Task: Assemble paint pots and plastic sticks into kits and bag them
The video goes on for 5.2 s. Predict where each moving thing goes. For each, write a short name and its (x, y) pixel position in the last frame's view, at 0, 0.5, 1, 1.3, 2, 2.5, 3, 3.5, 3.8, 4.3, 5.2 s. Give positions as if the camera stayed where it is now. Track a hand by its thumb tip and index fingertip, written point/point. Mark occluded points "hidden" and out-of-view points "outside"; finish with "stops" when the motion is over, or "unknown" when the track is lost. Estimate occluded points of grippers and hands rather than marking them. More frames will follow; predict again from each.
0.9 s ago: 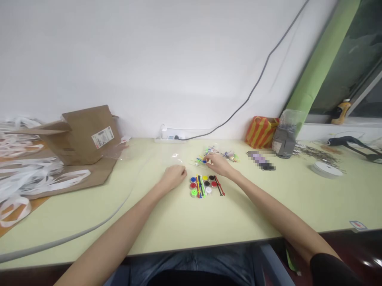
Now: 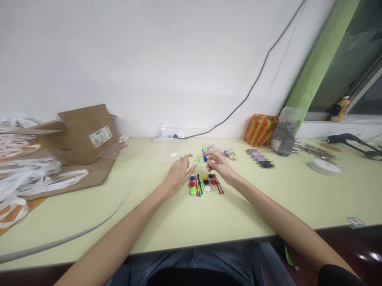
blue paint pot: (205, 159) (204, 165) (188, 166) (181, 167) (182, 170) (181, 171) (195, 166) (203, 170) (209, 168) (218, 189) (217, 188)
blue plastic stick: (205, 155) (207, 164) (216, 167) (229, 183) (225, 184) stops
left hand: (196, 167)/(194, 160) (203, 170)/(202, 172) (196, 166)/(195, 170) (185, 166)/(180, 171) (184, 170)/(180, 174) (184, 170)/(179, 174) (198, 167)/(197, 163) (207, 175)/(202, 170) (199, 169)/(196, 163) (185, 170)/(185, 174) (185, 170)/(184, 174)
right hand: (207, 162)/(205, 157) (205, 168)/(205, 168) (213, 167)/(215, 168) (221, 174)/(229, 180) (224, 184)/(224, 183) (222, 181)/(221, 181) (212, 166)/(210, 168) (204, 169)/(202, 171) (209, 167)/(209, 168) (218, 193)/(218, 189) (213, 187)/(217, 185)

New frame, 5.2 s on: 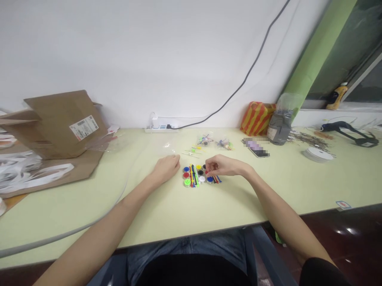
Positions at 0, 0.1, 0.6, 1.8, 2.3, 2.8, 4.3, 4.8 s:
white paint pot: hidden hidden (199, 151) (191, 156) (192, 160) (194, 162) (179, 162) (180, 162)
white plastic stick: hidden hidden (194, 155) (193, 156) (195, 158) (197, 158) (214, 173) (214, 174)
left hand: (178, 162)/(178, 166) (179, 162)/(178, 166) (178, 162)/(177, 166) (194, 161)/(191, 161) (195, 163)/(193, 164) (198, 166)/(195, 167) (181, 163)/(177, 167) (182, 163)/(177, 167)
right hand: (206, 178)/(210, 176) (206, 170)/(211, 170) (201, 155)/(197, 153) (193, 159)/(192, 154) (194, 160)/(196, 160) (197, 165)/(199, 163) (214, 165)/(217, 171) (210, 165)/(216, 171)

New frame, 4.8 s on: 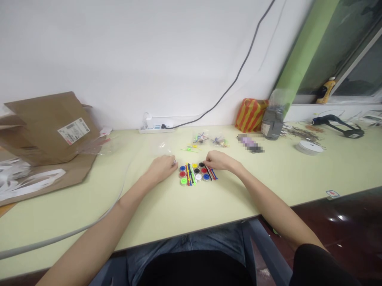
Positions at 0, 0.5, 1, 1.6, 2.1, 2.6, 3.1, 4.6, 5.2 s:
white paint pot: (175, 161) (188, 158) (193, 159) (214, 155) (214, 159) (212, 160) hidden hidden hidden
green paint pot: (189, 149) (189, 149) (189, 149) (189, 149) (189, 149) (189, 149) (188, 150) (188, 155) (189, 157)
left hand: (177, 163)/(172, 167) (190, 161)/(187, 157) (193, 163)/(188, 162) (172, 161)/(173, 163) (172, 162)/(174, 163) (172, 162)/(174, 163) (171, 164)/(174, 164) (190, 160)/(189, 158) (186, 160)/(187, 163)
right hand: (206, 163)/(212, 168) (192, 156)/(193, 160) (193, 157)/(193, 157) (213, 152)/(213, 154) (214, 154)/(214, 157) (212, 156)/(214, 161) (194, 152)/(190, 147) (188, 155)/(189, 156) (192, 158)/(192, 158)

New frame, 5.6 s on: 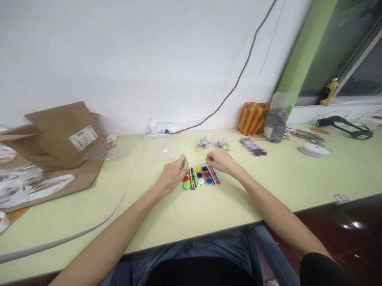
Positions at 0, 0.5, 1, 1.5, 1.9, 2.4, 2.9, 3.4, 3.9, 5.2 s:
green paint pot: (183, 163) (183, 163) (183, 163) (191, 163) (198, 164) (221, 171) (221, 169) stops
green plastic stick: (208, 164) (211, 172) (213, 175) stops
left hand: (188, 163)/(186, 166) (188, 163)/(186, 166) (189, 164)/(187, 165) (193, 166)/(191, 162) (191, 166)/(190, 153) (175, 161)/(176, 164) (177, 163)/(178, 167) (177, 164)/(178, 167) (177, 164)/(178, 168) (178, 165)/(181, 165)
right hand: (208, 160)/(212, 166) (211, 168)/(215, 171) (211, 168)/(214, 170) (194, 163)/(195, 166) (200, 162)/(203, 164) (224, 172)/(226, 172) (220, 169)/(223, 168) (223, 166)/(219, 167) (225, 173)/(224, 170) (194, 151)/(194, 151)

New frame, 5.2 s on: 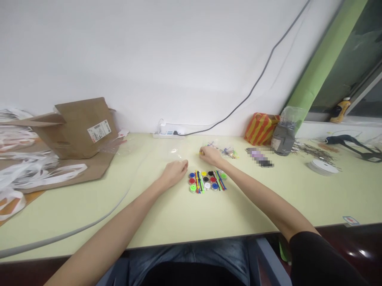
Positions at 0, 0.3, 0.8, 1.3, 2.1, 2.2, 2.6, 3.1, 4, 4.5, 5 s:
yellow paint pot: (202, 153) (198, 159) (201, 164) (202, 164) (199, 167) (199, 167) (198, 169) (199, 169) (199, 170) (204, 170) (234, 176)
yellow plastic stick: (202, 152) (197, 155) (202, 161) (204, 163) (219, 171) (220, 172) (221, 177) (221, 176) (223, 180) stops
left hand: (185, 166)/(187, 167) (198, 164)/(199, 158) (198, 166)/(201, 165) (202, 170)/(201, 170) (203, 169)/(200, 170) (203, 169)/(200, 170) (203, 170)/(200, 172) (203, 170)/(200, 173) (205, 174)/(201, 171) (208, 176)/(204, 168) (186, 162)/(188, 159)
right hand: (201, 154)/(201, 154) (199, 157)/(198, 155) (200, 167)/(200, 165) (201, 171)/(203, 167) (213, 161)/(218, 170) (214, 164)/(221, 173) (215, 169)/(224, 174) (215, 168)/(219, 173) (211, 167)/(211, 172) (207, 171)/(209, 172) (238, 179)/(238, 178)

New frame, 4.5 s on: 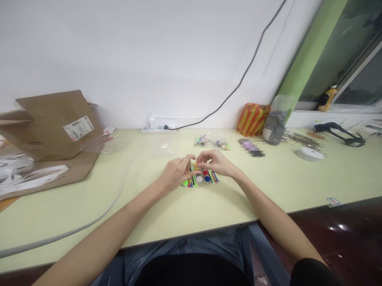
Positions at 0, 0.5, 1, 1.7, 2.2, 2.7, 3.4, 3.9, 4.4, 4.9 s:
yellow paint pot: (195, 164) (226, 168) (221, 173) stops
left hand: (199, 170)/(195, 162) (177, 158)/(179, 154) (172, 161)/(172, 161) stops
right hand: (197, 165)/(199, 167) (230, 171)/(230, 170) (225, 177)/(225, 175) (223, 176)/(224, 175) (205, 161)/(210, 163) (208, 162)/(207, 163) (211, 163)/(213, 167) (216, 168)/(220, 167) (222, 177)/(227, 171) (212, 153)/(216, 154)

